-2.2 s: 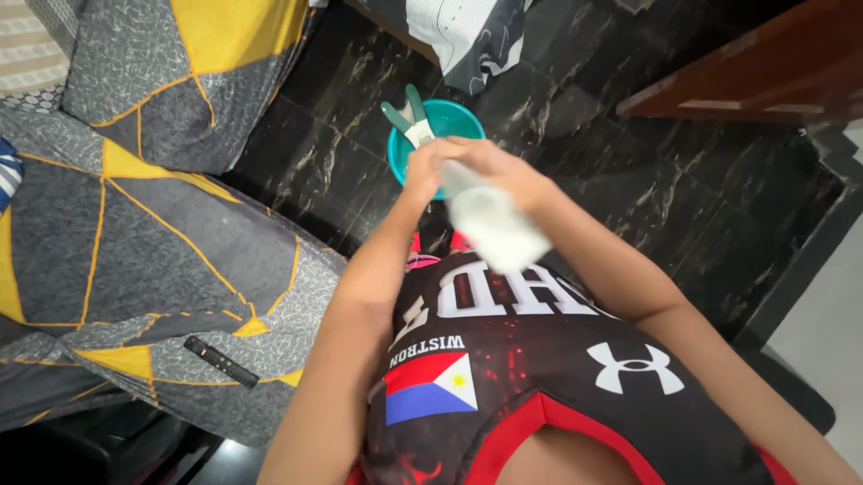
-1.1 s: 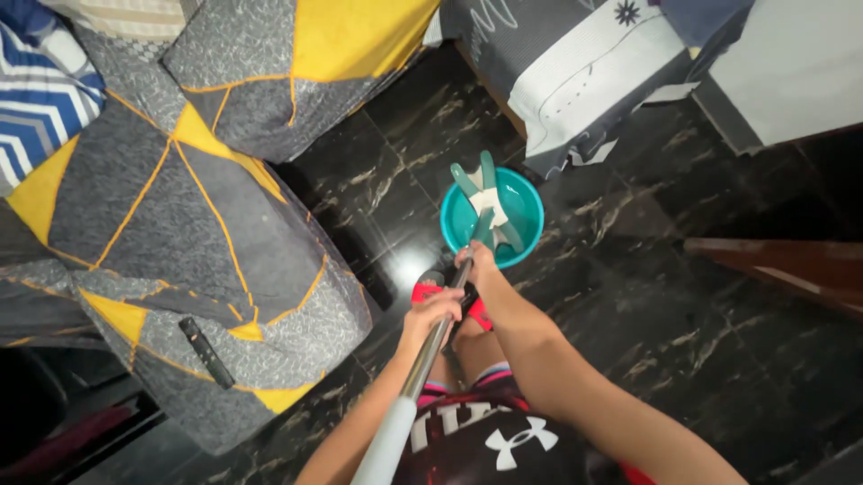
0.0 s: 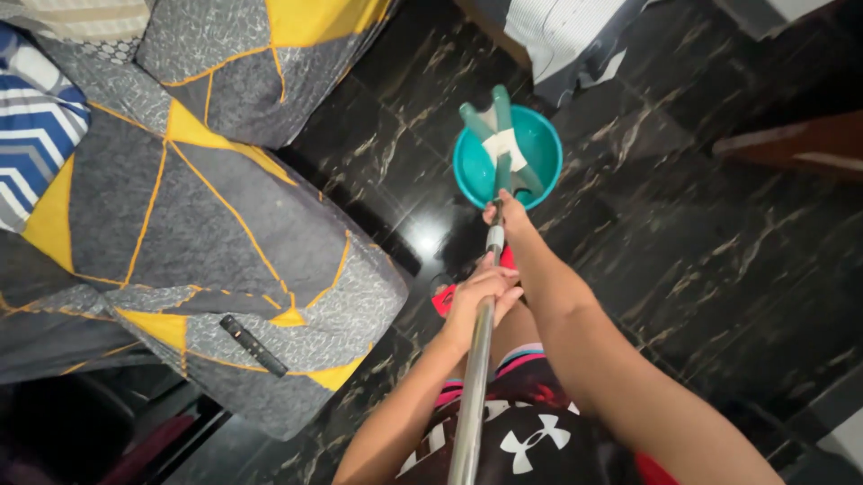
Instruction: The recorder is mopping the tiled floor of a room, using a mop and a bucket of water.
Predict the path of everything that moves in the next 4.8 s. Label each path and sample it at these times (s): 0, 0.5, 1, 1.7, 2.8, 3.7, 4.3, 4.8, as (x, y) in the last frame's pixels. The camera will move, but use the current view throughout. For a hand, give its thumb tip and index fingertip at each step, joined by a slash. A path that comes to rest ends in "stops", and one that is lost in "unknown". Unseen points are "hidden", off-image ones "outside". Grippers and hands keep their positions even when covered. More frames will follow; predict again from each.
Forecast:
mop with green X-shaped head and metal handle: (495, 242) (484, 271) (485, 294) (482, 298) (483, 275) (466, 266) (458, 308) outside
left hand: (515, 291)/(498, 300) (497, 340)/(477, 355) (496, 390)/(472, 389) (493, 351)/(470, 369) (493, 341)/(480, 341) (455, 361)/(440, 379) (497, 468)/(503, 479) outside
right hand: (502, 187)/(493, 199) (496, 195)/(488, 206) (500, 201)/(491, 214) (494, 199)/(488, 210) (494, 198)/(485, 211) (477, 204)/(487, 184) (439, 235)/(437, 235) outside

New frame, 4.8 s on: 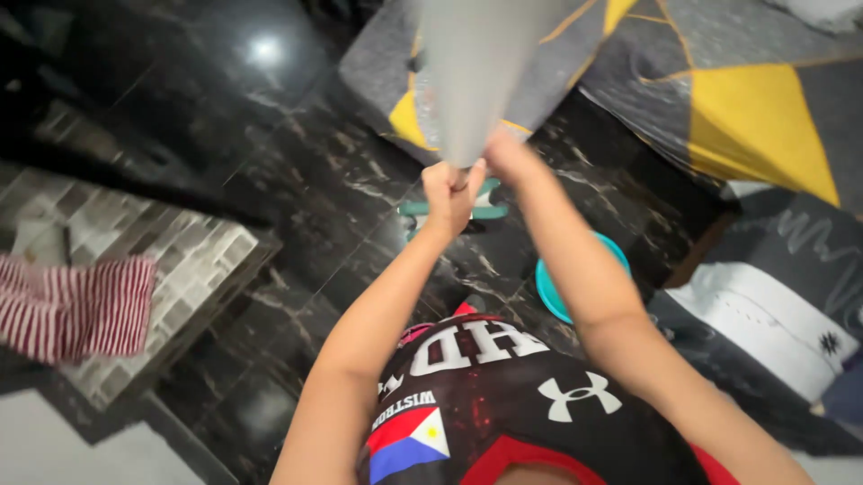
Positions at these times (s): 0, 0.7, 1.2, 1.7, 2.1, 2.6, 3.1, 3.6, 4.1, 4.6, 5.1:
mop with green X-shaped head and metal handle: (460, 179) (345, 262) (339, 382) (318, 240) (219, 96) outside (124, 20) (59, 1) outside outside outside
left hand: (482, 161)/(461, 184) (383, 215)/(367, 214) (417, 371)/(402, 350) (414, 260)/(404, 252) (293, 108)/(281, 99) (196, 4)/(187, 4) (235, 31)/(226, 28) (141, 1)/outside outside outside outside
right hand: (456, 117)/(445, 99) (291, 320)/(288, 261) outside (372, 312)/(382, 306) (266, 115)/(278, 125) outside outside outside/(119, 1) outside outside outside

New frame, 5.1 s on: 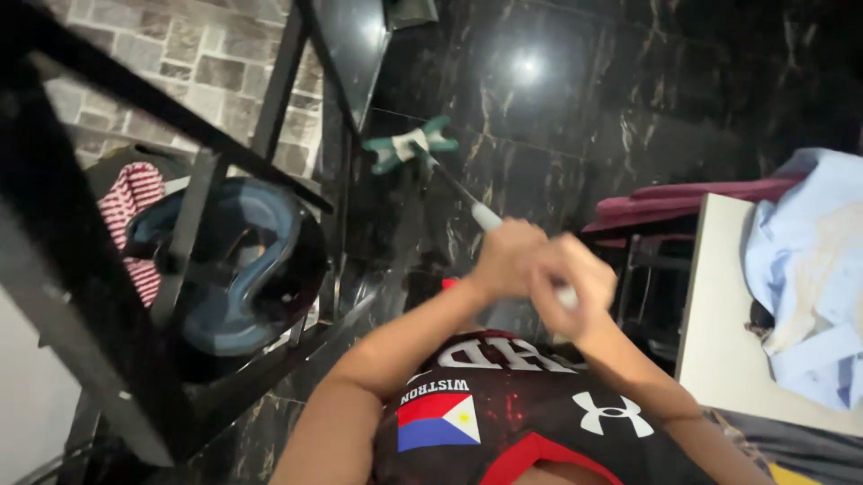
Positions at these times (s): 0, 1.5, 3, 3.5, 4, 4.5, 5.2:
mop with green X-shaped head and metal handle: (475, 205) (502, 432) outside outside outside outside outside
left hand: (556, 274)/(542, 254) outside outside outside outside outside outside
right hand: (537, 265)/(534, 263) outside outside outside outside outside outside

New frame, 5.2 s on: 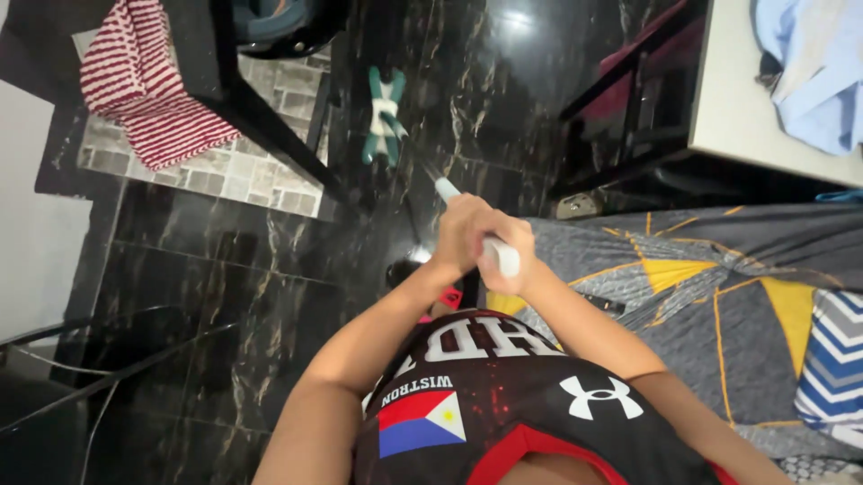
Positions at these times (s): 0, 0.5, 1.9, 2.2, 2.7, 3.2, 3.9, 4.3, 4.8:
mop with green X-shaped head and metal handle: (440, 181) (499, 54) outside outside outside outside outside outside outside
left hand: (498, 230)/(494, 223) (508, 152)/(513, 126) outside outside outside outside outside outside outside
right hand: (477, 252)/(478, 235) (483, 150)/(480, 131) outside outside outside outside outside outside outside

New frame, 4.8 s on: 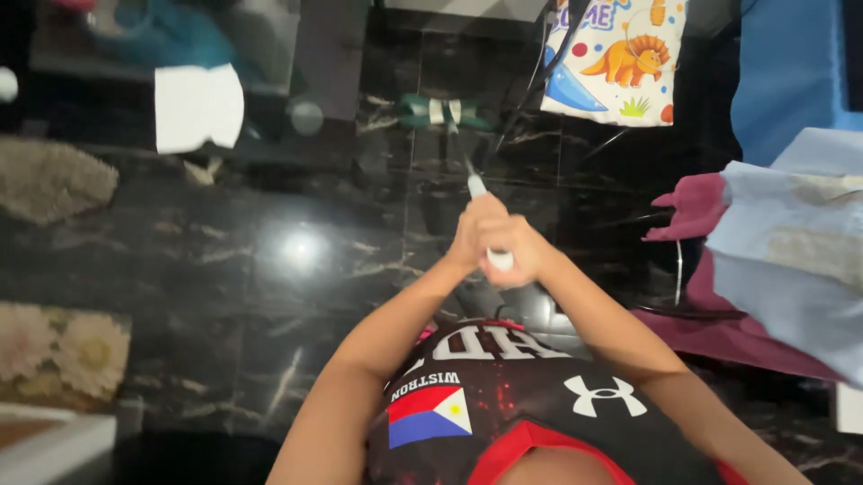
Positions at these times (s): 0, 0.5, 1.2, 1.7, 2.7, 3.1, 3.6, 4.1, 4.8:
mop with green X-shaped head and metal handle: (473, 176) (430, 133) (519, 372) (558, 311) (589, 233) (570, 302) (661, 195) (716, 126) (639, 161)
left hand: (512, 244)/(507, 238) (452, 181)/(450, 176) (524, 469)/(532, 445) (556, 387)/(565, 372) (590, 323)/(601, 305) (557, 388)/(566, 368) (630, 282)/(649, 274) (688, 182)/(699, 173) (599, 209)/(607, 200)
right hand: (485, 266)/(485, 262) (426, 208)/(428, 203) outside (561, 400)/(558, 407) (628, 305)/(609, 306) (568, 389)/(556, 387) (677, 244)/(661, 246) (682, 156)/(685, 155) (609, 167)/(609, 170)

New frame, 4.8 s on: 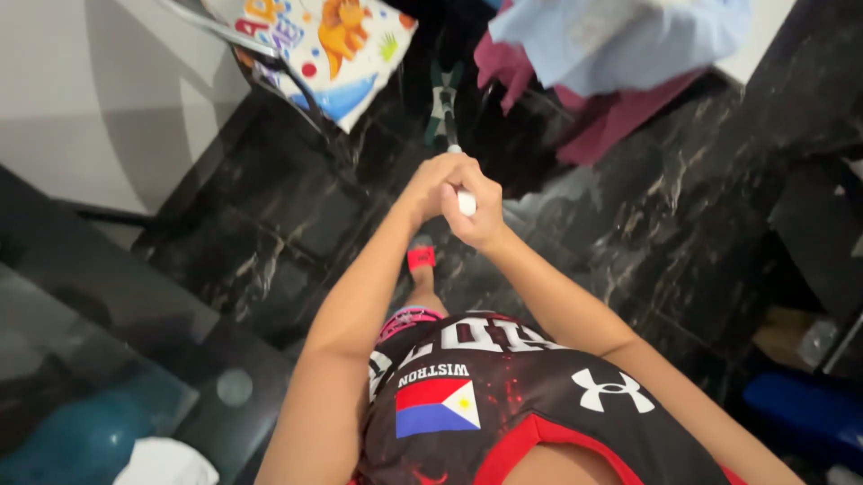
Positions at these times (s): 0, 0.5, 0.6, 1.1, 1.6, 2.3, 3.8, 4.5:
mop with green X-shaped head and metal handle: (453, 148) (346, 220) (295, 204) (166, 81) (178, 45) (246, 28) outside outside
metal folding chair with dinosaur-print seat: (321, 57) (321, 57) (321, 57) (311, 39) (321, 43) (395, 75) (435, 3) outside
left hand: (473, 195)/(468, 184) (371, 183)/(359, 176) (325, 165)/(320, 159) (147, 26)/(142, 33) outside/(161, 2) (263, 1)/outside outside outside
right hand: (446, 187)/(449, 189) (291, 228)/(297, 215) (243, 197)/(209, 167) (234, 62)/outside (266, 60)/(233, 21) (364, 92)/(349, 59) outside outside

